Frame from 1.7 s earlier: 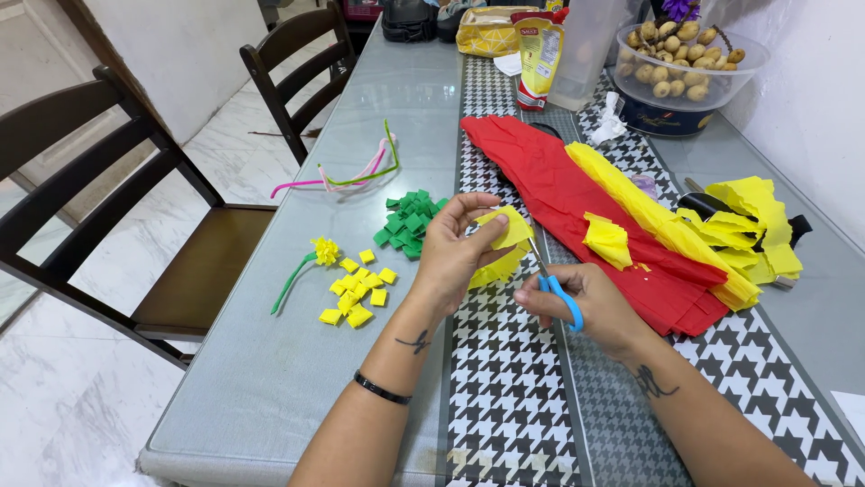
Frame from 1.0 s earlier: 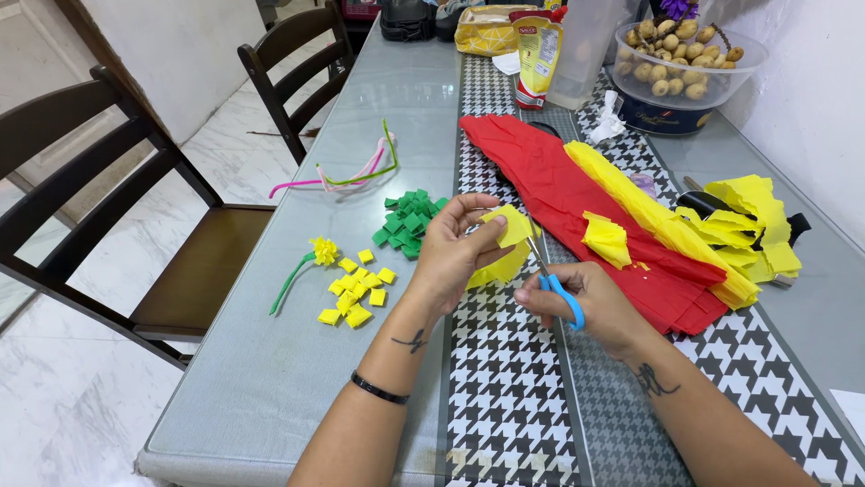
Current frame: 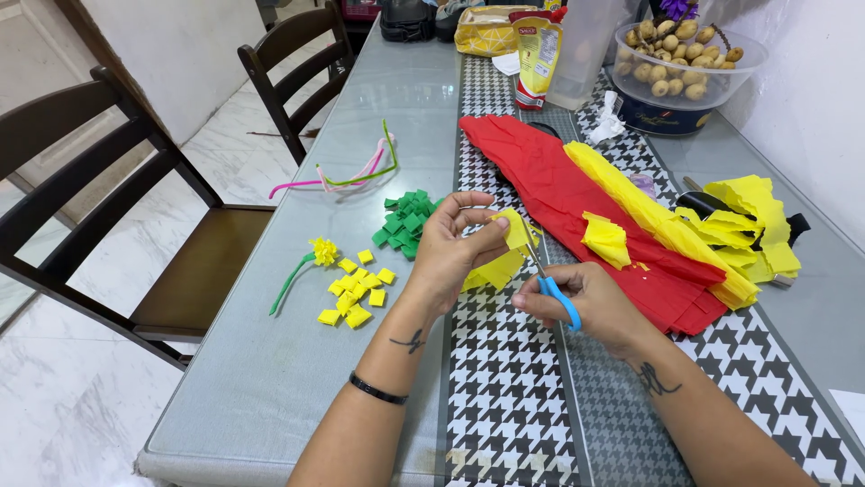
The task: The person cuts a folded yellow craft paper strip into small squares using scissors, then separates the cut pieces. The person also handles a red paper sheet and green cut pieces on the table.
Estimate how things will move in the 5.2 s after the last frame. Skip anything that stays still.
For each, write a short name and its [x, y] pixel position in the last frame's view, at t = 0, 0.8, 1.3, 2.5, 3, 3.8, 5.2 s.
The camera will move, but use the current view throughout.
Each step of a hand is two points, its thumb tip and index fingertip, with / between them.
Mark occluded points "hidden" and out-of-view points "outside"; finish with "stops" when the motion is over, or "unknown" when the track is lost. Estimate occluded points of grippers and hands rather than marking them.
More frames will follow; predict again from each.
blue-handled scissors: [542, 275] [542, 274] [539, 287] [602, 245] [635, 197] [652, 214] [640, 218]
yellow fringed paper strip: [506, 253] [506, 258] [499, 262] [494, 307] [546, 211] [641, 155] [499, 248]
left hand: [502, 224]/[489, 202] [501, 222]/[489, 202] [496, 223]/[486, 204] [504, 213]/[496, 197] [556, 136]/[576, 83] [647, 127]/[635, 17] [377, 213]/[367, 240]
right hand: [518, 302]/[522, 305] [521, 303]/[522, 304] [525, 323]/[524, 320] [562, 263]/[613, 258] [628, 228]/[652, 198] [604, 227]/[610, 216] [608, 253]/[592, 252]

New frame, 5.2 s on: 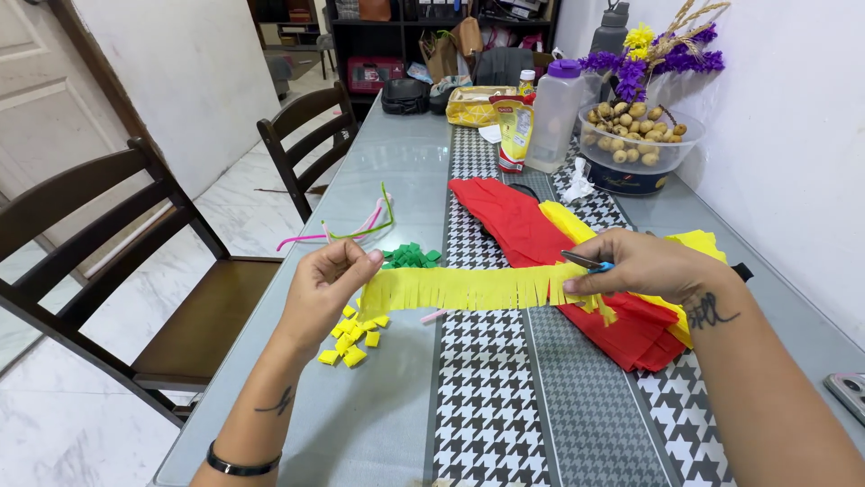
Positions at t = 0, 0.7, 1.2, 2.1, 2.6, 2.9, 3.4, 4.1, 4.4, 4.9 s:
blue-handled scissors: [592, 264] [641, 230] [611, 214] [605, 248] [532, 294] [540, 288] [569, 271] [573, 272] [554, 301] [544, 297]
yellow fringed paper strip: [476, 288] [520, 289] [554, 324] [507, 324] [504, 329] [508, 331] stops
left hand: [374, 259]/[365, 281] [533, 256]/[512, 241] [588, 257]/[560, 232] [499, 254]/[477, 238] [504, 265]/[483, 250] [514, 271]/[494, 255] [511, 270]/[492, 256] [510, 269]/[491, 255] [503, 265]/[488, 251] [514, 273]/[493, 257]
right hand: [567, 293]/[556, 293] [602, 254]/[605, 250] [594, 255]/[585, 209] [586, 231]/[570, 263] [536, 295]/[533, 254] [540, 288]/[529, 267] [563, 274]/[572, 232] [564, 277]/[568, 240] [556, 288]/[535, 260] [542, 287]/[526, 268]

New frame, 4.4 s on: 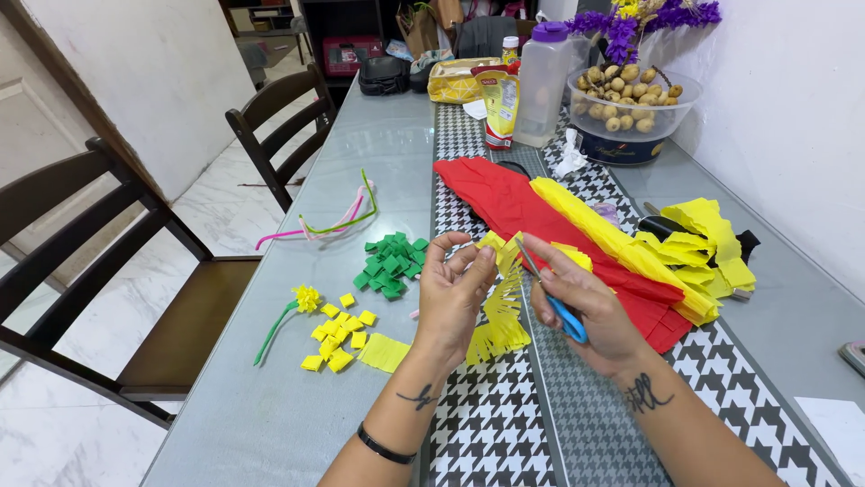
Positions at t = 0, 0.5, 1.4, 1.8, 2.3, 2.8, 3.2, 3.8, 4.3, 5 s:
blue-handled scissors: [545, 288] [534, 285] [533, 286] [543, 278] [534, 284] [554, 261] [541, 294] [545, 281] [535, 284] [535, 279]
left hand: [487, 254]/[470, 239] [500, 262]/[477, 246] [494, 258]/[473, 243] [503, 263]/[480, 247] [495, 259]/[475, 244] [493, 257]/[474, 244] [489, 257]/[471, 242] [500, 263]/[481, 247] [494, 258]/[473, 245] [504, 264]/[482, 246]
right hand: [545, 275]/[522, 245] [531, 274]/[512, 255] [533, 280]/[520, 254] [524, 277]/[519, 246] [532, 285]/[522, 246] [545, 267]/[548, 223] [535, 281]/[516, 254] [525, 280]/[521, 247] [534, 282]/[527, 245] [527, 284]/[523, 238]

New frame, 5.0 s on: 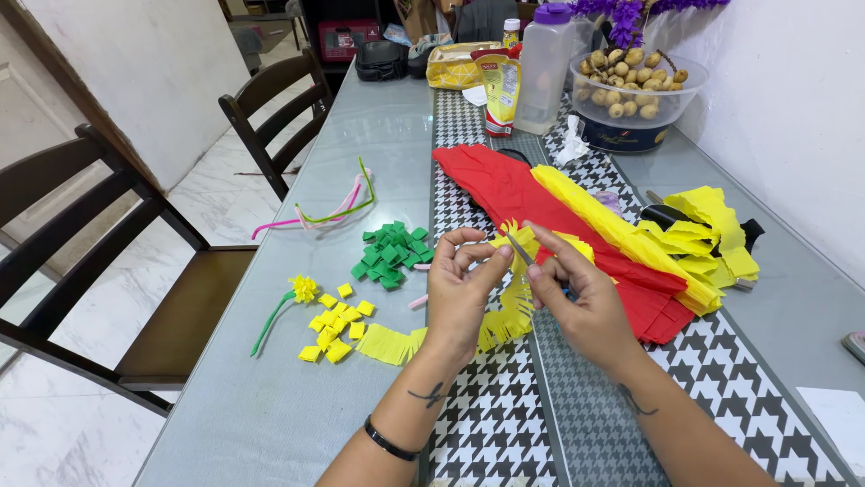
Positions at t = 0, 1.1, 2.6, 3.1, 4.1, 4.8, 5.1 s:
blue-handled scissors: [538, 269] [553, 269] [536, 270] [559, 288] [557, 270] [553, 273] [556, 280]
right hand: [529, 274]/[526, 227] [532, 264]/[528, 231] [524, 278]/[521, 231] [550, 263]/[529, 230] [536, 265]/[535, 231] [530, 267]/[528, 234] [549, 265]/[543, 220]

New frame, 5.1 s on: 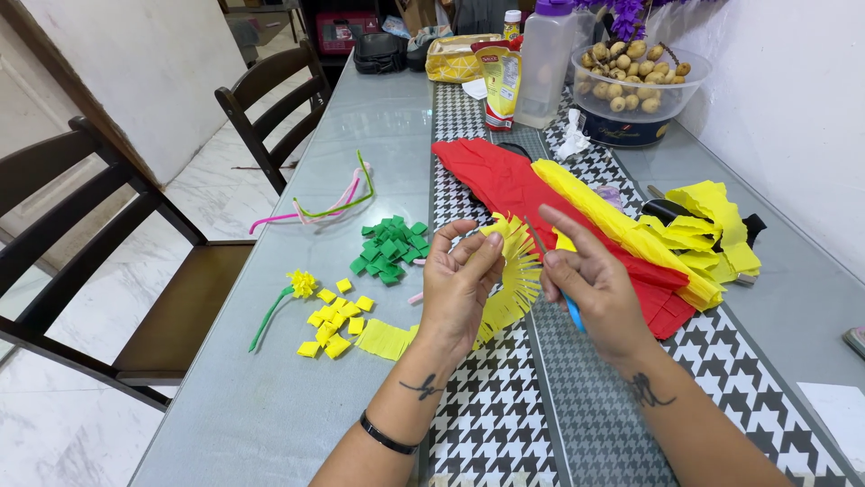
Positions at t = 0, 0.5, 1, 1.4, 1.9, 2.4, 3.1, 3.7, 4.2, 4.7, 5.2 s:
blue-handled scissors: [556, 275] [539, 271] [559, 262] [538, 267] [548, 278] [567, 254] [565, 251] [538, 266] [555, 273] [538, 267] [563, 277]
left hand: [492, 242]/[473, 226] [506, 248]/[485, 229] [502, 245]/[481, 227] [502, 246]/[479, 226] [499, 244]/[477, 225] [502, 246]/[479, 229] [504, 247]/[481, 227] [507, 251]/[481, 228] [499, 247]/[475, 228] [508, 251]/[482, 229] [500, 246]/[476, 226]
right hand: [548, 259]/[542, 214] [535, 267]/[523, 230] [553, 254]/[547, 211] [530, 270]/[520, 232] [544, 269]/[533, 234] [547, 254]/[551, 214] [551, 253]/[558, 209] [530, 269]/[519, 234] [549, 263]/[543, 217] [532, 271]/[524, 235] [552, 261]/[537, 223]

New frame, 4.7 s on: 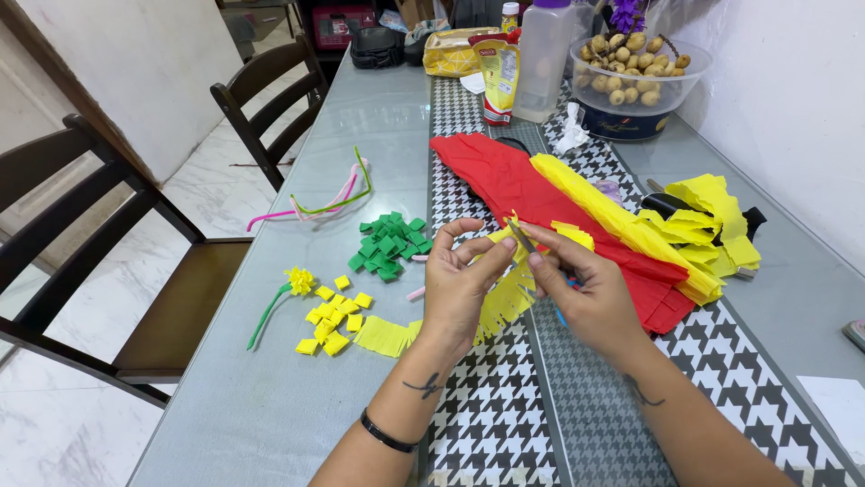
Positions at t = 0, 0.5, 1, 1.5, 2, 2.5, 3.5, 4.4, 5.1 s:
blue-handled scissors: [539, 261] [564, 271] [552, 261] [564, 277] [554, 256] [554, 261] [555, 256] [566, 269] [556, 260]
yellow fringed paper strip: [507, 298] [506, 288] [508, 292] [509, 284] [508, 284] [510, 285] [507, 281] stops
left hand: [509, 246]/[482, 223] [500, 240]/[476, 220] [510, 248]/[484, 224] [503, 243]/[478, 220] [507, 245]/[480, 222] [511, 247]/[485, 225] [506, 243]/[479, 221] [494, 233]/[467, 217] [505, 244]/[478, 219]
right hand: [532, 265]/[525, 229] [553, 255]/[538, 217] [533, 265]/[526, 230] [551, 257]/[530, 226] [538, 261]/[533, 224] [533, 263]/[528, 224] [538, 257]/[536, 219] [556, 252]/[549, 210] [534, 258]/[532, 221]

